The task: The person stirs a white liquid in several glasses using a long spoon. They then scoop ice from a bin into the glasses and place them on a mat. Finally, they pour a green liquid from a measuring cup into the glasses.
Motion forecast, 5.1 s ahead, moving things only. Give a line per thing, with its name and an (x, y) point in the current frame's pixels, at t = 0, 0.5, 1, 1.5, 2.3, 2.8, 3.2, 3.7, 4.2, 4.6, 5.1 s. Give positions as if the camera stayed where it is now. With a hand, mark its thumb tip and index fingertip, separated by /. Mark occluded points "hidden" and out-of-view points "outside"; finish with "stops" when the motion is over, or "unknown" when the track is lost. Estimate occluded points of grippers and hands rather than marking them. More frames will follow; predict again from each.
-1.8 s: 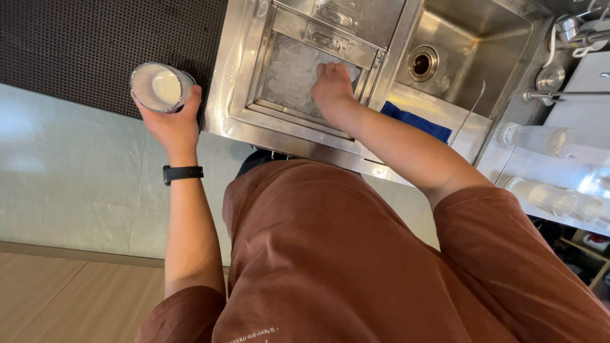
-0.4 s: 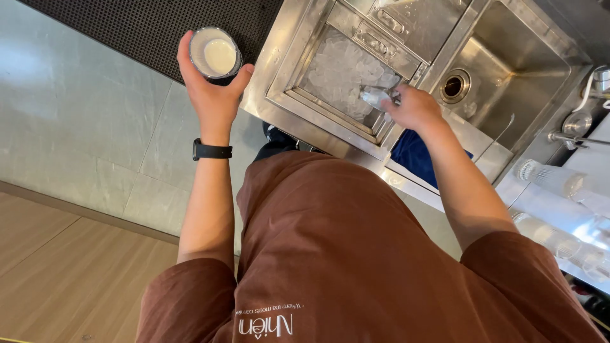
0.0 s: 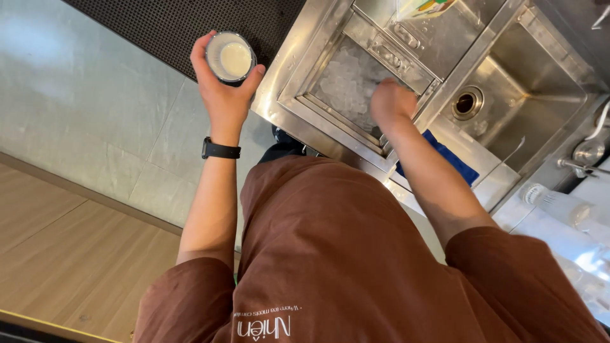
tall ribbed glass: (231, 58) (230, 59) (228, 62) (244, 66) (377, 96) (359, 89) (281, 120) (266, 130) (340, 99) (371, 91) (372, 90)
metal ice scoop: (375, 99) (362, 91) (356, 94) (365, 94) (407, 94) (424, 88) (364, 92) (357, 94) (412, 87) (409, 84) (407, 89)
left hand: (258, 67)/(210, 36) (259, 63)/(211, 33) (257, 65)/(205, 35) (268, 71)/(230, 45) (386, 123)/(386, 73) (373, 111)/(363, 65) (305, 128)/(270, 91) (289, 138)/(254, 108) (347, 124)/(339, 72) (380, 116)/(375, 66) (384, 113)/(379, 65)
right hand: (388, 99)/(388, 94) (369, 83)/(378, 91) (363, 85)/(367, 100) (380, 90)/(374, 105) (448, 102)/(441, 103) (479, 106)/(472, 110) (370, 99)/(373, 106) (372, 91)/(376, 100) (448, 82)/(454, 89) (457, 90)/(452, 92) (451, 93)/(445, 99)

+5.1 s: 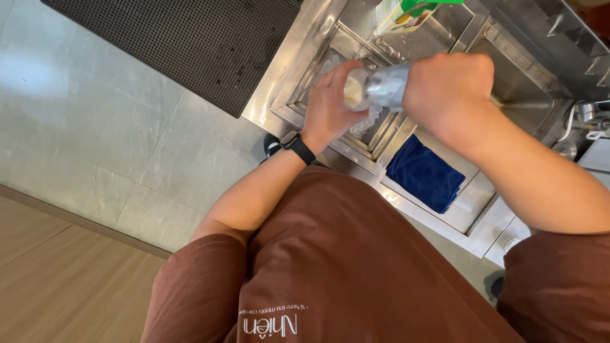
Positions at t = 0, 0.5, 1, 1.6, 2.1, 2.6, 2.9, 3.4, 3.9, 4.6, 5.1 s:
tall ribbed glass: (356, 91) (332, 90) (248, 134) (304, 110) (366, 89) (364, 88) (361, 86) (266, 58) (229, 48) (259, 58) (355, 88)
metal ice scoop: (388, 87) (384, 97) (346, 108) (382, 91) (407, 77) (403, 78) (399, 75) (383, 105) (354, 106) (373, 94) (402, 84)
left hand: (368, 112)/(361, 66) (348, 109)/(333, 66) (276, 135)/(237, 109) (317, 125)/(302, 84) (371, 114)/(371, 68) (371, 110)/(369, 66) (370, 106)/(366, 63) (290, 70)/(263, 37) (255, 56)/(214, 25) (282, 70)/(252, 35) (361, 110)/(356, 63)
right hand: (428, 87)/(423, 95) (407, 96)/(419, 113) (352, 104)/(357, 112) (405, 89)/(412, 102) (434, 60)/(444, 77) (445, 69)/(445, 79) (432, 57)/(443, 77) (397, 107)/(407, 122) (366, 116)/(365, 118) (392, 94)/(389, 108) (437, 72)/(442, 93)

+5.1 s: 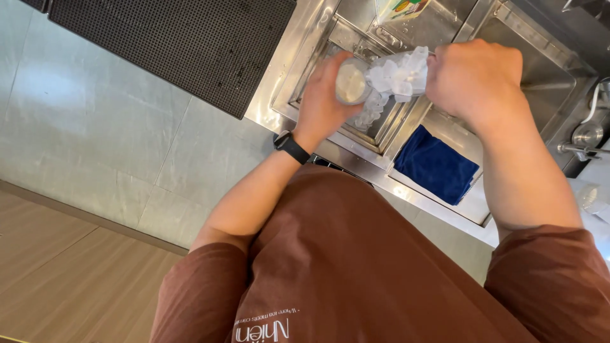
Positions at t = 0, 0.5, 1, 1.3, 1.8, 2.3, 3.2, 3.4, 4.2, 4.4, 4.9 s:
tall ribbed glass: (352, 82) (354, 82) (281, 61) (231, 39) (221, 47) stops
tall ribbed glass: (573, 253) (573, 253) (573, 253) (573, 253) (573, 253) (550, 247) (373, 157) (292, 144) (225, 157) (230, 157) (252, 117)
metal ice scoop: (400, 74) (399, 85) (385, 103) (350, 107) (362, 104) (362, 104) (362, 104) (363, 101) (367, 92) (368, 91) (352, 94)
left hand: (360, 104)/(351, 56) (363, 103)/(354, 56) (304, 74)/(272, 39) (257, 44)/(215, 19) (246, 48)/(222, 40) (384, 133)/(385, 132) (383, 183)/(380, 125) (319, 163)/(291, 112) (270, 153)/(236, 117) (276, 161)/(243, 127) (284, 132)/(256, 95)
right hand: (436, 59)/(444, 81) (434, 76)/(442, 89) (410, 115)/(411, 122) (358, 111)/(361, 104) (462, 205)/(465, 208) (534, 232)/(550, 253) (354, 165)/(373, 128) (316, 149)/(318, 105) (372, 93)/(375, 92) (367, 98)/(374, 98) (359, 96)/(361, 103)

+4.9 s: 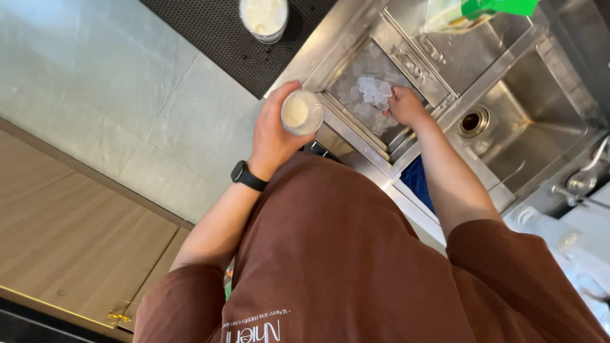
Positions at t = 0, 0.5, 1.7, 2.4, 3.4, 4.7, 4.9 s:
tall ribbed glass: (301, 112) (383, 103) (315, 111) (393, 95) (412, 100) (208, 11) (206, 10)
metal ice scoop: (376, 93) (429, 97) (369, 97) (435, 93) (449, 98) (401, 103) (379, 96)
left hand: (315, 126)/(298, 83) (378, 121)/(391, 74) (325, 130)/(308, 92) (385, 117)/(397, 70) (406, 118)/(418, 72) (242, 16)/outside (243, 23)/outside
right hand: (385, 98)/(385, 105) (462, 84)/(473, 97) (373, 96)/(373, 101) (483, 94)/(484, 102) (500, 110)/(497, 114) (416, 115)/(415, 117) (389, 107)/(389, 112)

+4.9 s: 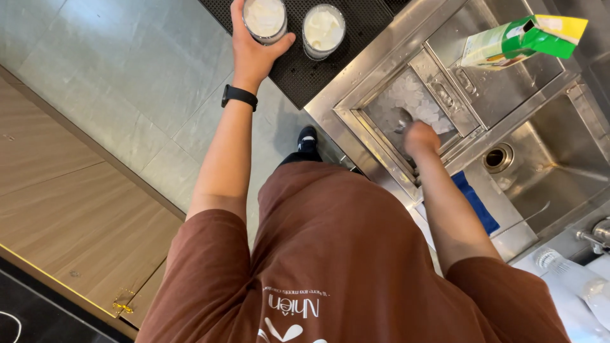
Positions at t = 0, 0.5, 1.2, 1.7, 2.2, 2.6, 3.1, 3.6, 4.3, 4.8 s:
tall ribbed glass: hidden hidden hidden hidden hidden (550, 338) (550, 338) outside (493, 268) (324, 165)
metal ice scoop: (403, 120) (412, 122) (372, 27) (373, 29) (380, 57) (398, 121) (392, 121) stops
left hand: (290, 36)/outside (284, 36)/(263, 5) (281, 96)/(258, 73) (278, 119)/(270, 105) (288, 123)/(285, 112) (306, 134)/(307, 125) (395, 161)/(399, 153) (485, 237)/(474, 243) (465, 262)/(506, 233) (339, 176)/(341, 137)
right hand: (412, 131)/(412, 136) (428, 128)/(424, 133) (406, 23)/(411, 41) (404, 28)/(407, 41) (398, 62)/(400, 81) (414, 127)/(414, 130) (503, 263)/(499, 273) (550, 328)/outside (471, 257)/(516, 254) (370, 162)/(381, 136)

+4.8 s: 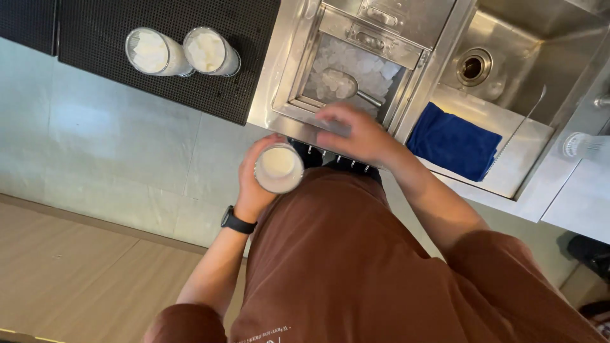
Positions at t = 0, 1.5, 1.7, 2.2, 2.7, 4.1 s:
tall ribbed glass: (279, 168) (278, 135) (306, 107) (351, 77) (354, 74) (301, 106)
metal ice scoop: (344, 85) (353, 81) (379, 66) (380, 63) (395, 60) (380, 72)
left hand: (297, 171)/(278, 136) (299, 146)/(268, 114) (317, 130)/(297, 90) (365, 99)/(344, 56) (365, 97)/(347, 54) (314, 125)/(292, 88)
right hand: (325, 143)/(325, 113) (370, 76)/(374, 86) (399, 56)/(409, 69) (410, 45)/(422, 58) (454, 52)/(450, 66) (402, 62)/(405, 75)

